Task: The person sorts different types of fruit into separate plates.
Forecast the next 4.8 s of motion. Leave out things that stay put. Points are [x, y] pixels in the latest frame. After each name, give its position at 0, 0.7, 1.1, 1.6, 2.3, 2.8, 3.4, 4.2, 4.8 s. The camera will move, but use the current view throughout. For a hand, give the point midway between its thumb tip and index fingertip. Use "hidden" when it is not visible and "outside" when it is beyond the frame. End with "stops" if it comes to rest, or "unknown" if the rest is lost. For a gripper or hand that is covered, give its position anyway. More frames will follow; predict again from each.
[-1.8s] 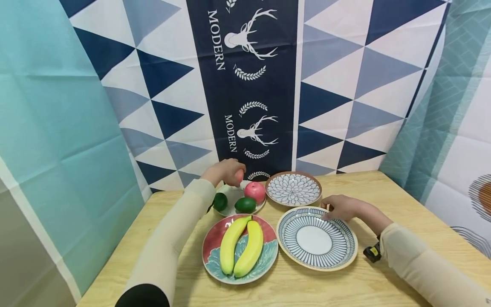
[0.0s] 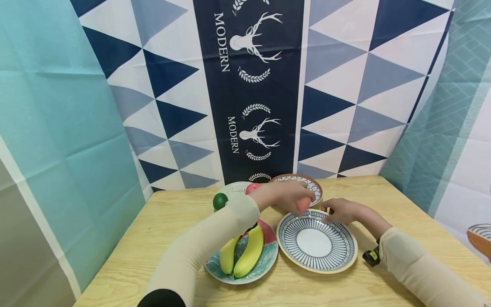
pale pink-red apple: [301, 203] [311, 218] [314, 221] [315, 225] [315, 224] [312, 222] stops
left hand: [316, 209] [325, 224] [329, 226] [328, 229] [331, 229] [329, 217] [307, 197] [275, 189] [273, 196]

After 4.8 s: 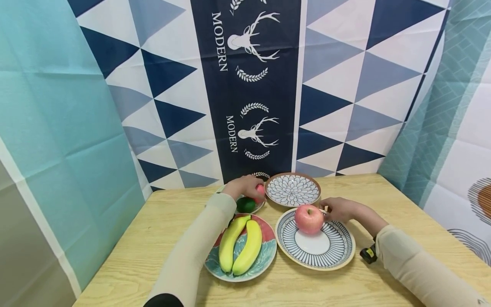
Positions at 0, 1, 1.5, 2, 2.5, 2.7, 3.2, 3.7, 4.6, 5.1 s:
deep pink-red apple: [258, 192] [259, 190] [260, 186] [267, 187] [281, 200] [286, 206] [298, 223] [309, 235] [324, 251] [325, 251]
left hand: [272, 194] [270, 196] [272, 189] [282, 190] [296, 206] [300, 211] [312, 228] [325, 241] [337, 260] [338, 260]

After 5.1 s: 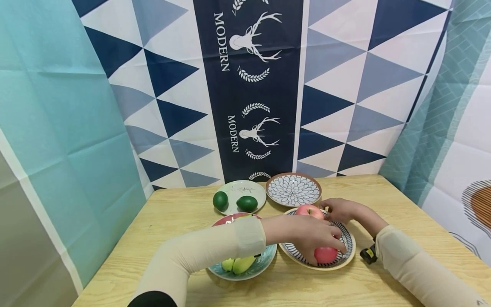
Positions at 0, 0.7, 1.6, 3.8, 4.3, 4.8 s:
left hand: [338, 260] [343, 256] [342, 252] [288, 195] [271, 196] [266, 207]
right hand: [332, 219] [333, 218] [331, 199] [326, 189] stops

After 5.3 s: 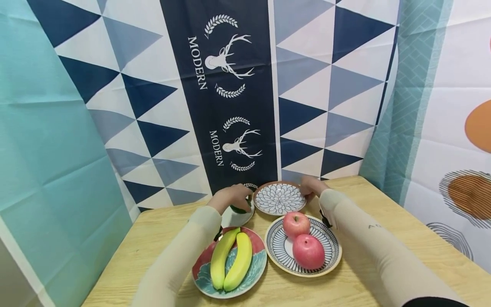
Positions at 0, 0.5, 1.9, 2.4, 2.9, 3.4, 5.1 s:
dark green lime: [241, 206] [267, 199] [277, 202] [275, 206] stops
dark green lime: [208, 216] [208, 216] [208, 216] [208, 216] [208, 216] hidden [225, 200]
left hand: [259, 208] [281, 203] [290, 207] [294, 205] [283, 192] [250, 197] [241, 198]

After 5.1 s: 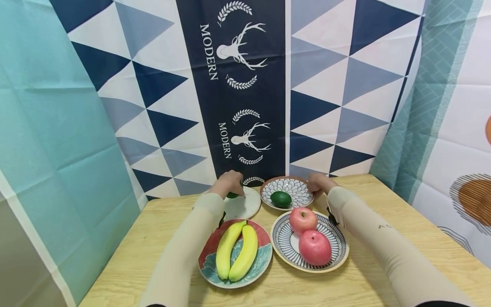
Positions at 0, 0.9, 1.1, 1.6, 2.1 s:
dark green lime: [232, 193] [269, 181] [273, 180] [280, 181] hidden
left hand: [248, 191] [279, 182] [282, 181] [289, 182] unknown

